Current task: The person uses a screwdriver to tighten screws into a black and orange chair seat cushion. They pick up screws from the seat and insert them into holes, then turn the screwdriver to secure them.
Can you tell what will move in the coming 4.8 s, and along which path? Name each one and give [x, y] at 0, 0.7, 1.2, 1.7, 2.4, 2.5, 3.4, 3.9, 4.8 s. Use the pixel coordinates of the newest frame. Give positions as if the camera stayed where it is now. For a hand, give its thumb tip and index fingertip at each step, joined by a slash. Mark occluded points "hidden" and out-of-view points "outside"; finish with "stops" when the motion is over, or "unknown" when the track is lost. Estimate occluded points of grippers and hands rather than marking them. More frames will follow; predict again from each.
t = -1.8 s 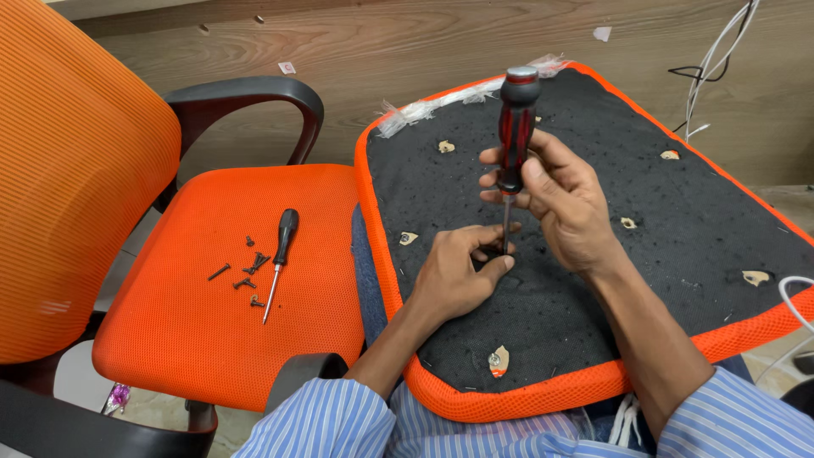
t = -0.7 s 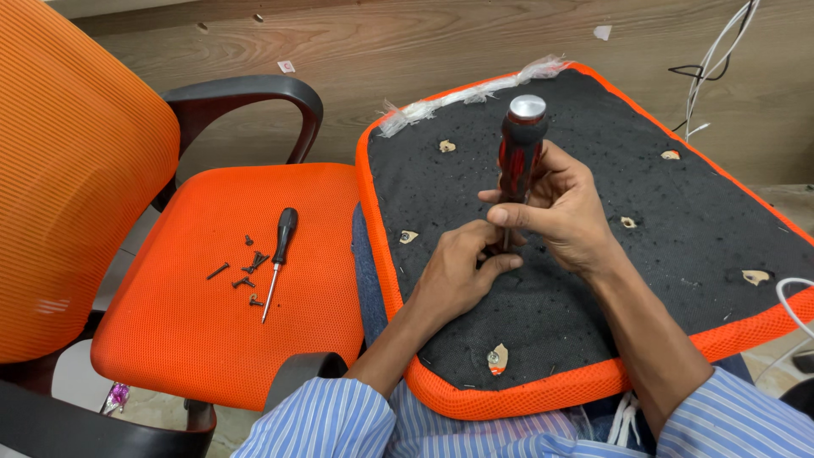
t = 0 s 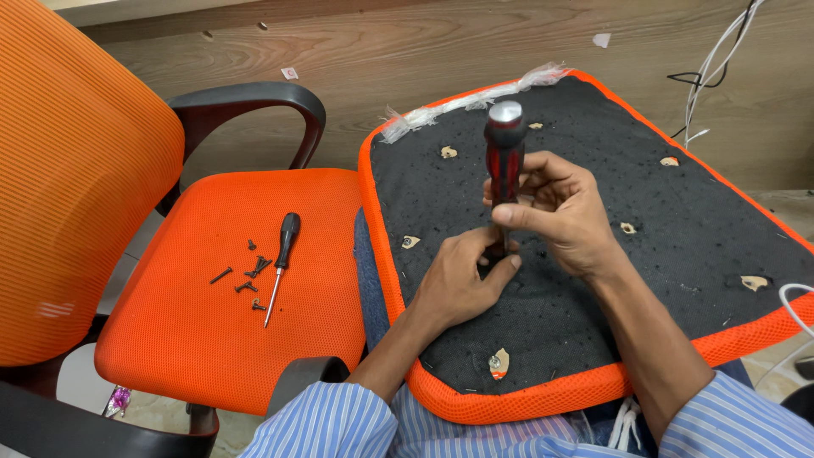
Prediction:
large red and black screwdriver: [505, 176] [557, 162] [525, 157] [505, 172] [533, 151] [522, 154] [501, 167] [520, 162] [530, 162]
left hand: [519, 261]/[514, 248] [510, 253]/[520, 233] [513, 257]/[511, 249] [501, 254]/[510, 259] [507, 258]/[516, 230] [505, 258]/[515, 237] [504, 257]/[521, 222] [501, 267]/[522, 237] [517, 263]/[522, 231]
right hand: [498, 211]/[497, 169] [537, 199]/[497, 147] [524, 194]/[492, 145] [505, 211]/[492, 170] [509, 186]/[503, 139] [535, 182]/[502, 138] [514, 185]/[502, 147] [535, 182]/[499, 145] [539, 186]/[501, 145]

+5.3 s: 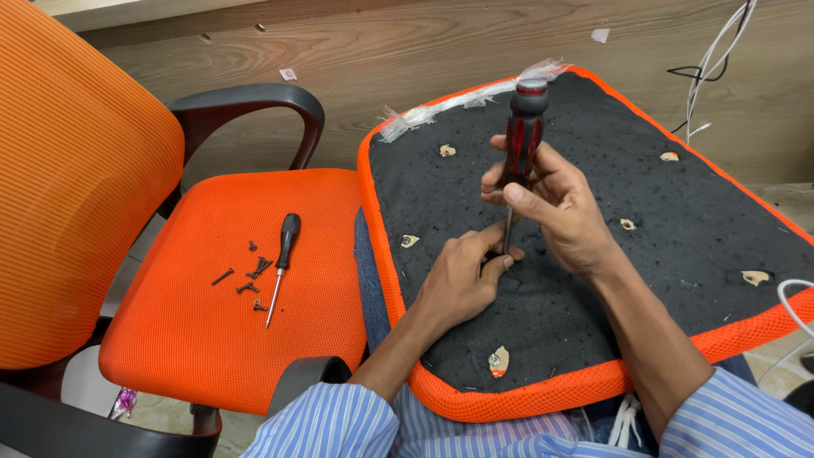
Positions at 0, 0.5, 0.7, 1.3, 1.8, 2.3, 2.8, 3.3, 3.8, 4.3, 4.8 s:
large red and black screwdriver: [520, 155] [522, 165] [523, 152] [533, 158] [508, 177] [513, 173] [545, 168] [483, 173] [509, 177] [514, 179] [515, 187]
left hand: [510, 261]/[519, 227] [512, 261]/[514, 243] [506, 256]/[518, 245] [503, 259]/[515, 235] [511, 261]/[508, 255] [524, 271]/[518, 241] [505, 253]/[521, 240] [500, 250]/[514, 241] [516, 263]/[512, 254] [508, 271]/[513, 244] [520, 269]/[512, 256]
right hand: [507, 191]/[498, 143] [498, 201]/[496, 155] [520, 175]/[498, 141] [515, 187]/[499, 152] [495, 210]/[491, 173] [529, 186]/[490, 164] [508, 199]/[498, 157] [508, 195]/[478, 156] [491, 214]/[487, 176] [529, 205]/[487, 166] [497, 226]/[499, 172]

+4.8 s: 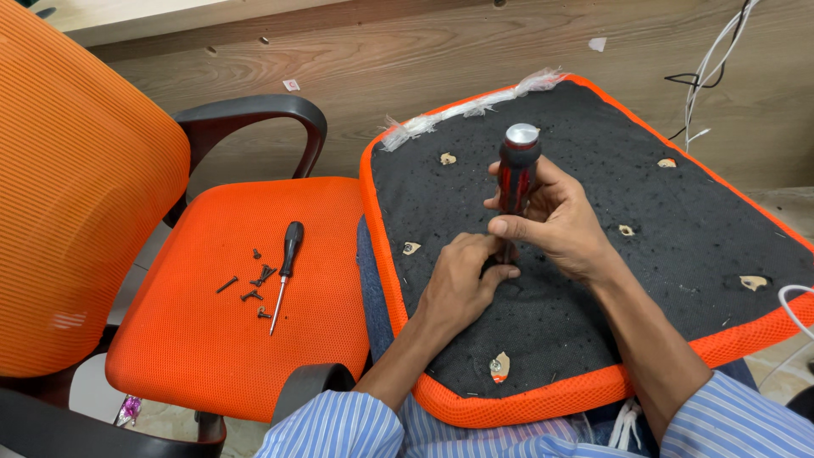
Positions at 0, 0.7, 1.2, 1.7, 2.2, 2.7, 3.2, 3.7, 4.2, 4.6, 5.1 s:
large red and black screwdriver: [514, 188] [512, 172] [511, 180] [510, 176] [516, 176] [529, 172] [531, 176] [523, 149] [456, 167] [400, 184] [386, 179]
silver-headed screw: hidden hidden hidden hidden [505, 270] [505, 274] [543, 261] [592, 245] stops
left hand: [520, 270]/[512, 257] [507, 262]/[513, 254] [515, 259]/[513, 259] [510, 258]/[511, 263] [505, 257]/[513, 258] [506, 261]/[511, 257] [488, 254]/[496, 259] [487, 241]/[498, 235] [389, 186]/[393, 174] [337, 175]/[332, 158] [311, 198]/[310, 183]
right hand: [496, 227]/[498, 173] [507, 192]/[491, 164] [505, 202]/[486, 173] [498, 180]/[490, 144] [497, 185]/[493, 142] [499, 177]/[512, 151] [497, 178]/[535, 134] [497, 158]/[525, 114] [453, 179]/[463, 148] [395, 195]/[393, 171] [380, 192]/[377, 172]

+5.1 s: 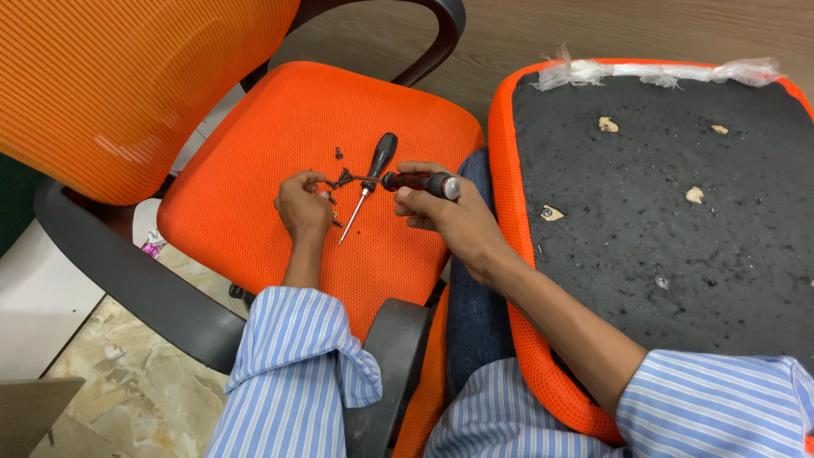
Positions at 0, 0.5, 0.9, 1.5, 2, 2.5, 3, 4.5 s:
large red and black screwdriver: [410, 182] [405, 194] [407, 189] [453, 150] [562, 127] [649, 114] [704, 153] [715, 130]
black and orange seat cushion: [706, 254] [706, 254] [706, 254] [706, 254] [706, 254] [706, 254] [586, 240] [543, 226]
small dark screw: hidden hidden hidden [366, 163] [461, 165] [558, 193] [575, 209] [590, 216]
left hand: [322, 195]/[321, 179] [326, 196]/[320, 188] [313, 200]/[316, 204] [360, 161]/[374, 158] [453, 157]/[469, 156] [556, 202]/[565, 192] [574, 221]/[572, 214] [561, 212]/[564, 196]
right hand: [405, 195]/[400, 174] [396, 206]/[391, 188] [398, 197]/[392, 179] [443, 155]/[444, 143] [559, 111]/[553, 115] [622, 113]/[636, 94] [688, 150]/[704, 171] [736, 119]/[700, 115]

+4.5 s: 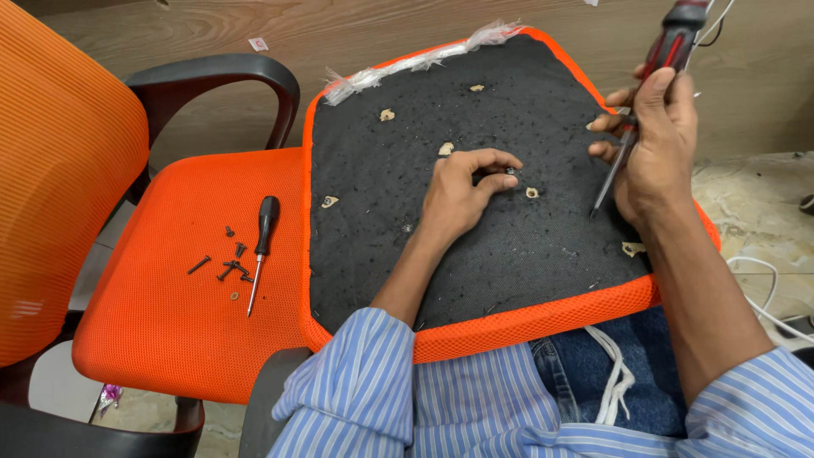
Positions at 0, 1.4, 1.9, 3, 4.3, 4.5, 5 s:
large red and black screwdriver: [651, 89] [628, 106] [595, 98] [582, 99] [623, 95] [626, 92] [617, 96]
small dark screw: [510, 172] [530, 198] [519, 189] [529, 194] [534, 185] stops
left hand: [513, 180]/[516, 165] [528, 198]/[540, 187] [519, 200]/[524, 182] [537, 201]/[535, 188] [549, 192]/[539, 175] [550, 195]/[541, 182] [545, 194]/[537, 182]
right hand: [666, 75]/[639, 76] [619, 127]/[624, 76] [542, 136]/[580, 75] [542, 141]/[586, 82] [566, 126]/[617, 97] [568, 126]/[624, 92] [559, 133]/[614, 96]

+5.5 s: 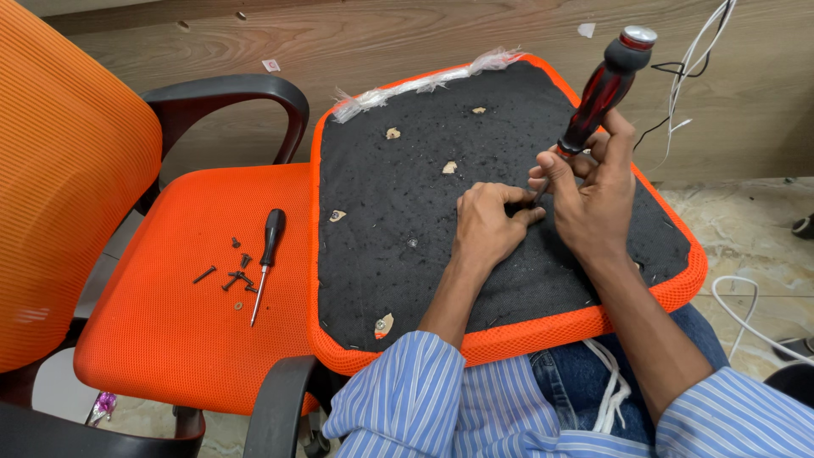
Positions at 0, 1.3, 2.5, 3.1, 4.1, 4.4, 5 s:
large red and black screwdriver: [591, 112] [587, 121] [564, 123] [570, 118] [561, 122] [547, 130] [559, 125]
left hand: [541, 213]/[535, 199] [536, 212]/[534, 182] [533, 212]/[533, 190] [538, 210]/[535, 194] [536, 208]/[534, 195] [525, 198]/[534, 191] [533, 202]/[538, 193]
right hand: [546, 153]/[595, 104] [543, 152]/[578, 112] [532, 165]/[555, 122] [557, 147]/[570, 103] [536, 157]/[566, 117] [518, 168]/[556, 122] [523, 160]/[560, 116]

